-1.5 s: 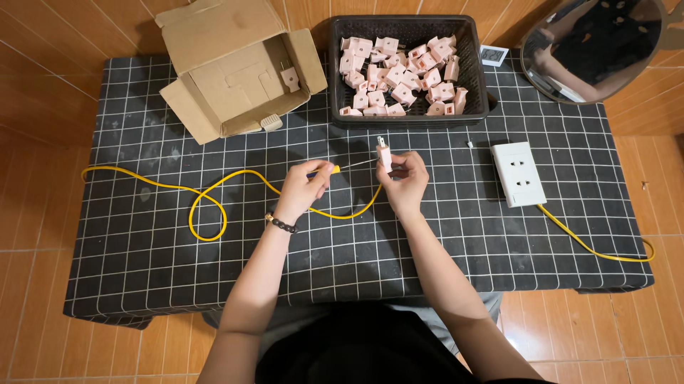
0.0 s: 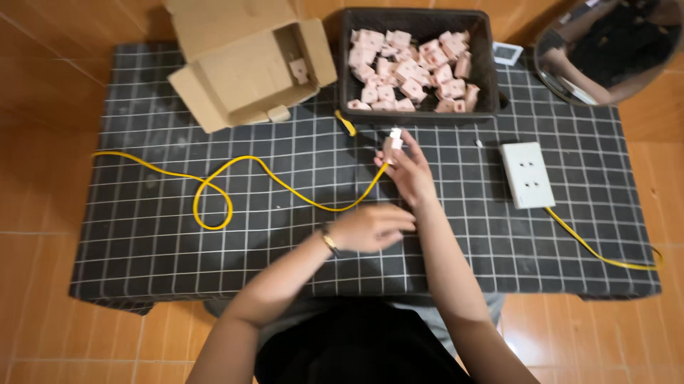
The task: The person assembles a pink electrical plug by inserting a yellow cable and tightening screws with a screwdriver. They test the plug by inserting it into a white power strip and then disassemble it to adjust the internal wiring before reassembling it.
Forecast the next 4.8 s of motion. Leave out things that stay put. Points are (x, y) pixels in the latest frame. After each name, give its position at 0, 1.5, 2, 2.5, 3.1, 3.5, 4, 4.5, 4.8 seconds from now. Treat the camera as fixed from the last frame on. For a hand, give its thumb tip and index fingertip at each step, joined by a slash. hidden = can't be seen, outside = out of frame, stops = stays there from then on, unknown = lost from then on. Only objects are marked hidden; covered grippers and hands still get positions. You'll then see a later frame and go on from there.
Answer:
pink plug with yellow cable: (395, 142) (379, 174) (381, 173) (384, 179) (375, 179) (351, 173) (365, 171) (362, 170) (366, 164)
white power strip: (528, 175) (528, 175) (528, 175) (528, 175) (518, 172) (393, 175) (378, 179) (377, 174) (378, 167)
left hand: (402, 234)/(416, 228) (381, 188)/(381, 175) (381, 186)/(381, 172) (383, 189)/(384, 175) (379, 183)/(376, 165) (347, 176)/(347, 159) (373, 174)/(367, 160) (371, 188)/(369, 150) (366, 186)/(359, 140)
right hand: (393, 147)/(398, 126) (559, 283)/(482, 253) unknown

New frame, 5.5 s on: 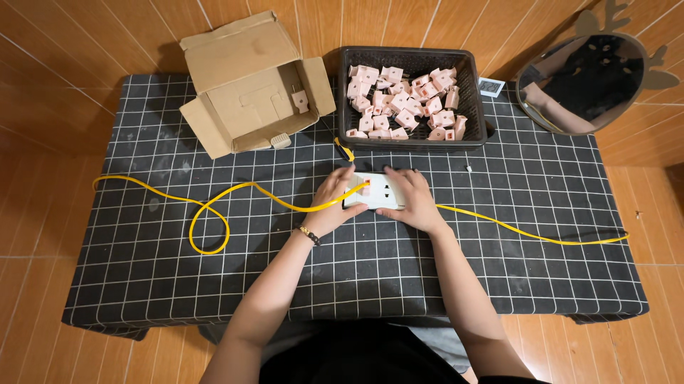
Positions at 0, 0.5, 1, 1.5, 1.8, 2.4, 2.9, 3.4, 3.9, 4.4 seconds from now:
right hand: (375, 215)/(386, 163) (376, 215)/(383, 167) (376, 214)/(383, 170) (376, 214)/(383, 169) (376, 212)/(402, 154) (376, 212)/(401, 155) (376, 213)/(399, 155) (376, 212)/(406, 154) (376, 211)/(407, 153) (376, 212)/(398, 156)

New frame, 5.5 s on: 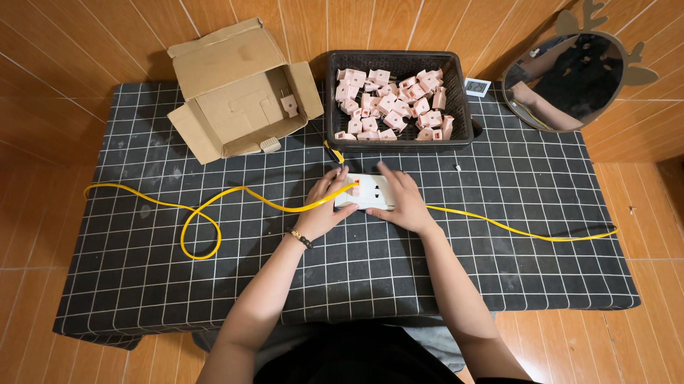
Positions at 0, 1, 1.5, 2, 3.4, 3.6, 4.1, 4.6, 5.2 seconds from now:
right hand: (365, 214)/(380, 163) (365, 213)/(368, 173) (365, 213)/(384, 157) (364, 214)/(375, 163) (365, 213)/(387, 156) (366, 213)/(375, 168) (366, 213)/(378, 163) (365, 214)/(383, 158) (367, 213)/(369, 173)

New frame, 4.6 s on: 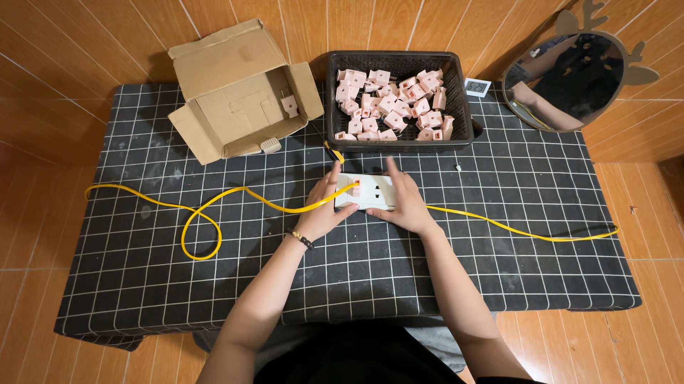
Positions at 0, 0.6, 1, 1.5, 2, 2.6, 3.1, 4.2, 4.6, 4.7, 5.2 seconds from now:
left hand: (356, 203)/(342, 163) (357, 204)/(349, 174) (357, 204)/(347, 168) (356, 204)/(346, 168) (357, 203)/(344, 162) (356, 204)/(352, 174) (357, 203)/(345, 165) (357, 203)/(343, 165) (358, 204)/(347, 173) (358, 204)/(347, 173) (357, 203)/(342, 166)
right hand: (365, 215)/(383, 159) (367, 213)/(370, 173) (366, 214)/(375, 167) (366, 214)/(374, 168) (365, 214)/(376, 163) (366, 214)/(371, 172) (366, 213)/(377, 164) (367, 214)/(376, 166) (367, 213)/(373, 172) (367, 213)/(373, 172) (367, 213)/(382, 162)

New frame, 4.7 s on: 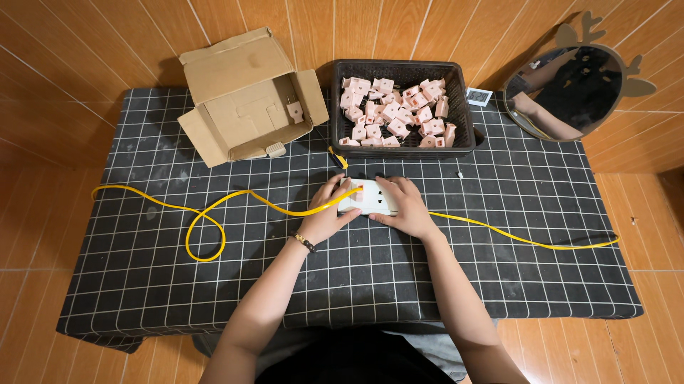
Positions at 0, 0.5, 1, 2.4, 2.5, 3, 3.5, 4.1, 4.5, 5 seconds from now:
right hand: (369, 218)/(375, 178) (369, 218)/(385, 168) (369, 219)/(373, 178) (369, 219)/(379, 173) (368, 219)/(373, 178) (369, 219)/(373, 178) (370, 219)/(378, 174) (368, 218)/(378, 169) (369, 218)/(385, 167) (369, 218)/(385, 167)

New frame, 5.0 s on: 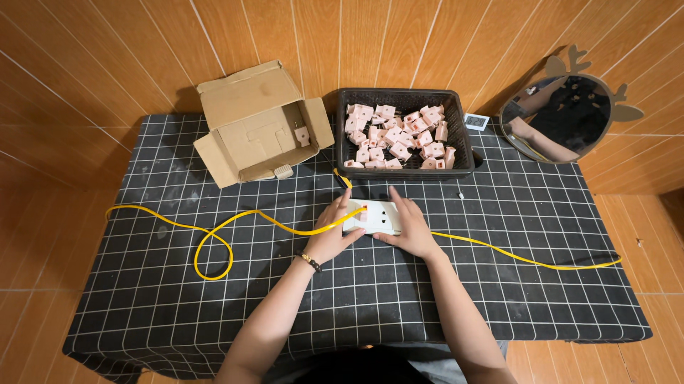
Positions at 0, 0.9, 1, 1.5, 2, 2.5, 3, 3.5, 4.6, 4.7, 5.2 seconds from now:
pink plug with yellow cable: (362, 213) (362, 213) (362, 213) (362, 213) (362, 213) (348, 230) (351, 213) (375, 207) (387, 203) stops
yellow-handled screwdriver: (346, 181) (346, 181) (346, 181) (346, 181) (346, 181) (346, 181) (346, 181) (346, 181) (331, 199) (323, 210) (350, 223)
white power strip: (373, 217) (372, 217) (372, 217) (373, 217) (373, 216) (387, 223) (494, 216) stops
left hand: (363, 227)/(351, 190) (363, 228)/(351, 191) (362, 228)/(350, 190) (364, 229)/(355, 196) (364, 231)/(354, 200) (358, 229)/(359, 221) (352, 219)/(347, 211) (368, 223)/(370, 204) (336, 212)/(330, 204) (324, 222)/(319, 208) (344, 231)/(343, 219)
right hand: (373, 238)/(388, 188) (373, 239)/(383, 193) (373, 238)/(388, 188) (373, 238)/(381, 195) (374, 239)/(380, 198) (387, 245)/(401, 211) (477, 225)/(519, 214) (383, 196)/(371, 206) (395, 195)/(382, 185) (396, 194)/(382, 186) (397, 201)/(382, 188)

